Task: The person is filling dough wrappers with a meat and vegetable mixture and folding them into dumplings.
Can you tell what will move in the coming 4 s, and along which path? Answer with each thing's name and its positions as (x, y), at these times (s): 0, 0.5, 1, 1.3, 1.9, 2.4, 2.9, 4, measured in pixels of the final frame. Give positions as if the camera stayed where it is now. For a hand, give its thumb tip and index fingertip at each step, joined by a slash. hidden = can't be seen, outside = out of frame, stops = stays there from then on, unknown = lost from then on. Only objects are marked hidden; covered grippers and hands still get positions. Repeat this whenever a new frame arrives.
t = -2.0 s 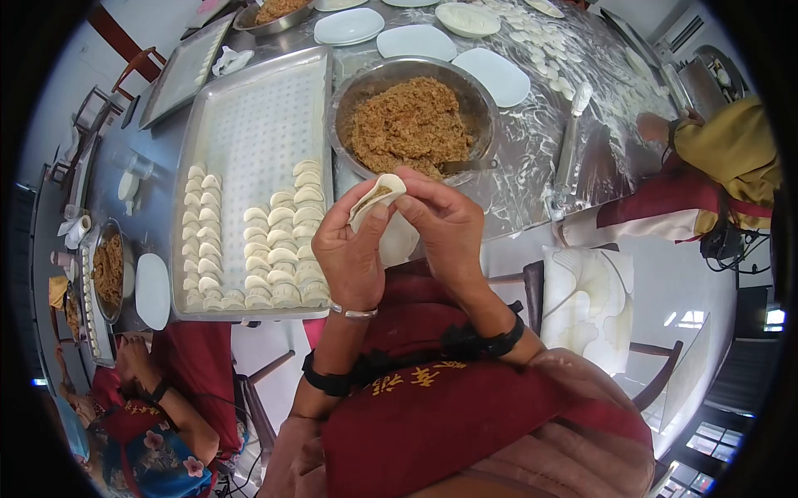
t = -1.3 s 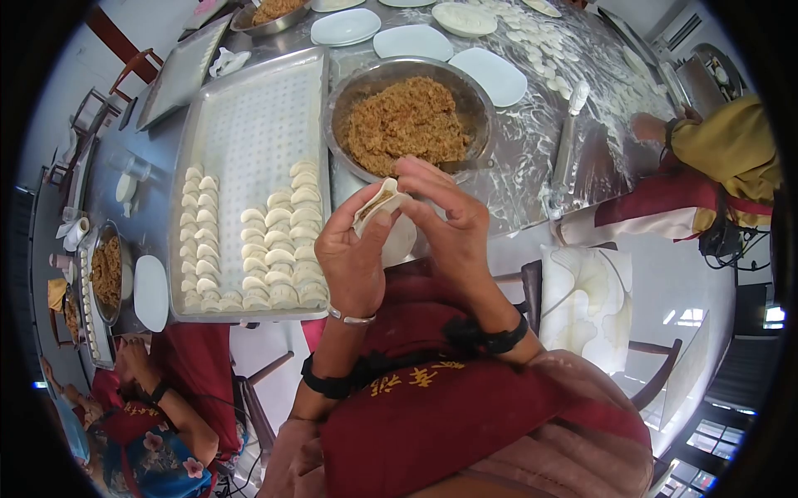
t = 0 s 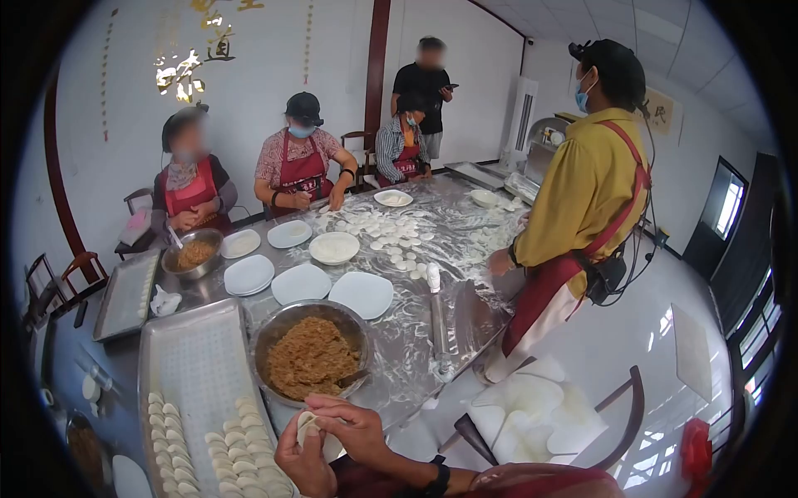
folded white dumpling: (307, 425) (318, 428) (319, 433) (325, 436) (324, 441) (318, 434) (323, 439) (327, 447)
left hand: (310, 426)/(302, 412) (317, 430)/(309, 413) (323, 434)/(316, 417) (325, 439)/(319, 420) (327, 445)/(322, 422) (325, 440)/(316, 421) (331, 441)/(318, 418) (336, 451)/(325, 420)
right hand: (318, 421)/(313, 410) (329, 423)/(321, 411) (329, 431)/(324, 416) (331, 439)/(324, 421) (332, 438)/(324, 427) (328, 434)/(326, 426) (331, 438)/(327, 427) (329, 454)/(320, 442)

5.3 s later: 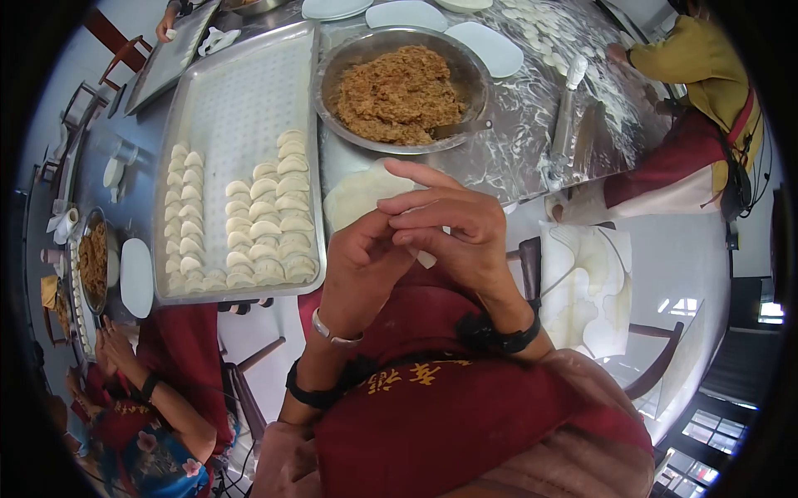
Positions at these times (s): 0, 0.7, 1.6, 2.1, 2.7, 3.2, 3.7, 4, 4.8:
folded white dumpling: hidden (394, 222) (401, 212) (401, 214) (400, 226) (411, 247) (401, 220) (408, 230) (414, 250)
left hand: (414, 243)/(417, 209) (413, 227)/(406, 186) (381, 209)/(400, 172) (383, 209)/(405, 173) (361, 209)/(402, 190) (367, 208)/(420, 209) (361, 205)/(411, 194) (362, 209)/(412, 203) (368, 210)/(415, 220)
right hand: (400, 247)/(394, 226) (398, 235)/(384, 190) (401, 215)/(404, 167) (411, 208)/(411, 186) (404, 228)/(397, 211) (410, 252)/(405, 243) (401, 213)/(396, 200) (401, 219)/(394, 207) (396, 238)/(387, 227)

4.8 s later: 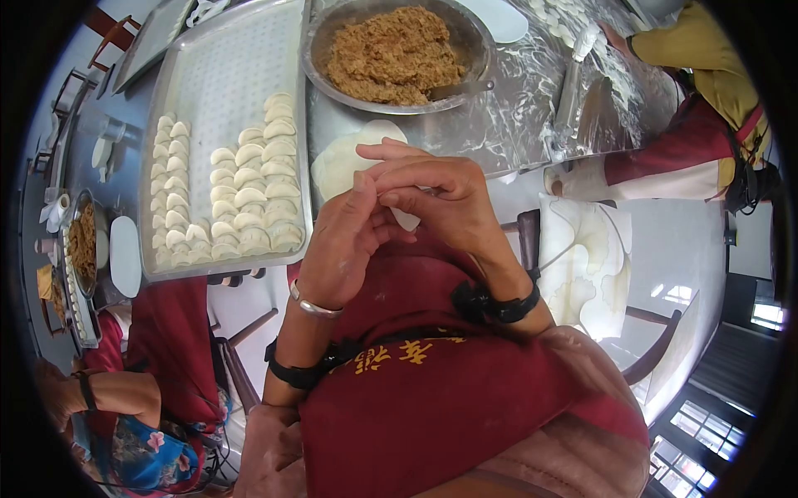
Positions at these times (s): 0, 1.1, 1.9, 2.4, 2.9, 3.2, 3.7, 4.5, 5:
folded white dumpling: (404, 215) (368, 194) (332, 181) (205, 135) (250, 108) (257, 110) (258, 112) (252, 115) (248, 117)
left hand: (353, 170)/(407, 183) (321, 170)/(380, 154) (307, 179)/(328, 157) (210, 139)/(208, 122) (248, 114)/(253, 100) (255, 119)/(263, 106) (249, 113)/(262, 101) (260, 139)/(263, 113) (324, 188)/(329, 171)
right hand: (384, 202)/(375, 190) (376, 195)/(362, 162) (347, 196)/(334, 161) (392, 178)/(381, 164) (400, 181)/(391, 171) (410, 177)/(401, 167) (420, 171)/(411, 163) (371, 168)/(373, 153) (373, 161)/(375, 153)

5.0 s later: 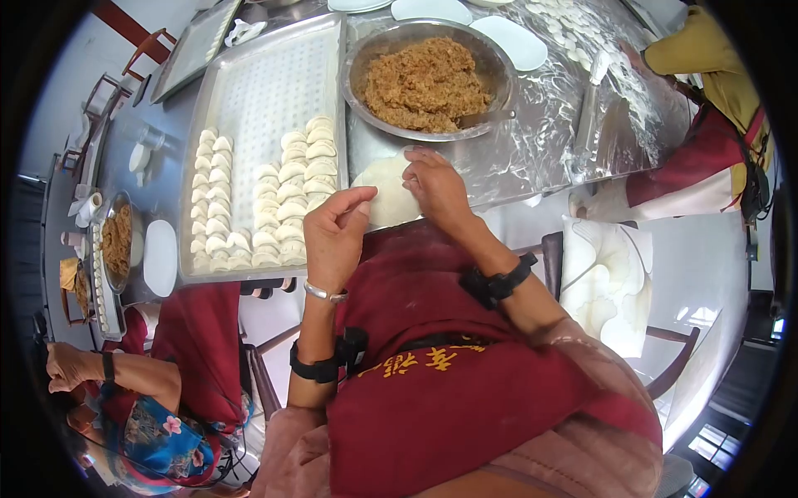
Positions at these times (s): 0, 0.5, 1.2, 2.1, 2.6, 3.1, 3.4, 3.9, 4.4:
round dough wrapper: (388, 190) (383, 193) (429, 207) (411, 137) (408, 132) (415, 152) (414, 152) (396, 126) (394, 121)
flat metal filling spatula: (486, 118) (486, 118) (477, 116) (480, 50) (477, 69) (487, 78) (483, 80) (480, 82) (436, 117)
left hand: (364, 206)/(369, 190) (381, 210)/(369, 173) (412, 207)/(431, 192) (399, 136)/(413, 122) (395, 136)/(404, 119) (400, 153)/(413, 135) (398, 151)/(412, 136) (372, 121)/(392, 106) (352, 110)/(389, 92)
right hand: (408, 183)/(409, 176) (402, 195)/(401, 178) (489, 106)/(492, 98) (478, 29)/(473, 31) (502, 65)/(497, 61) (512, 70)/(505, 67) (508, 71)/(499, 71) (516, 80)/(506, 80) (474, 121)/(466, 111)

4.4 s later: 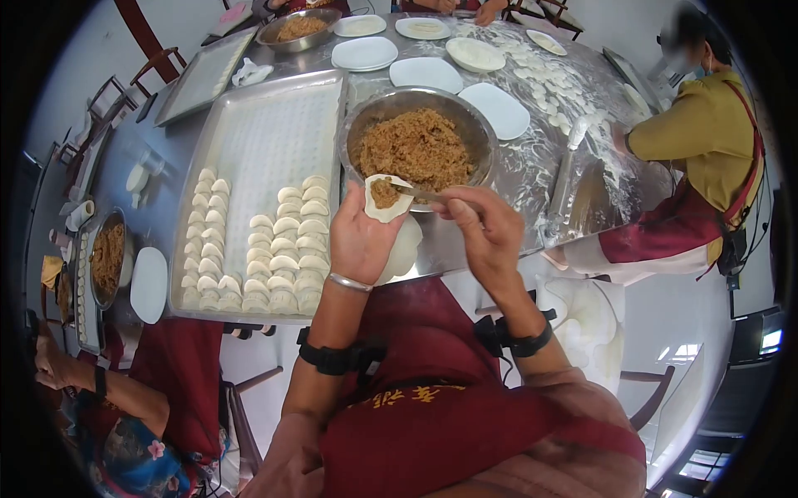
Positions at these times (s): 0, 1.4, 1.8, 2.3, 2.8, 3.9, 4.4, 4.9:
round dough wrapper: (388, 198) (403, 209) (403, 227) (391, 229) (407, 241) (400, 226) (404, 232) (405, 239)
flat metal filling spatula: (424, 195) (456, 203) (445, 207) (449, 199) hidden (456, 205) hidden hidden
left hand: (350, 181)/(384, 166) (367, 188)/(403, 181) (366, 207)/(403, 203) (355, 214)/(387, 207) (377, 231)/(406, 214) (399, 239)/(392, 207) (406, 243)/(402, 210) (402, 245)/(399, 212)
right hand: (457, 202)/(450, 192) (500, 184)/(484, 185) (482, 185)/(469, 187) (459, 202)/(460, 188) (412, 264)/(418, 202) (416, 232)/(417, 211) (425, 231)/(423, 212) (418, 242)/(421, 225)

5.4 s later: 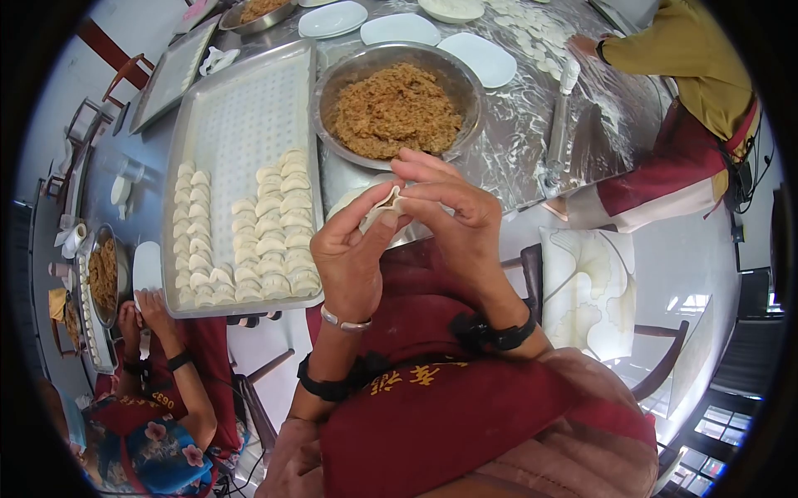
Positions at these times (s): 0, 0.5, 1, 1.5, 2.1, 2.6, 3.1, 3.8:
round dough wrapper: (384, 208) (387, 213) (392, 221) (395, 206) (404, 210) (404, 209) (399, 205) (404, 218)
left hand: (389, 212)/(385, 182) (390, 214)/(390, 183) (391, 222)/(387, 178) (404, 212)/(397, 178) (415, 216)/(415, 190) (387, 225)/(394, 206) (453, 199)/(448, 182) (413, 226)/(413, 187)
right hand: (405, 211)/(403, 183) (399, 214)/(400, 194) (403, 224)/(394, 197) (412, 207)/(413, 192) (409, 221)/(402, 180) (405, 215)/(401, 199) (424, 211)/(415, 201) (409, 225)/(407, 201)

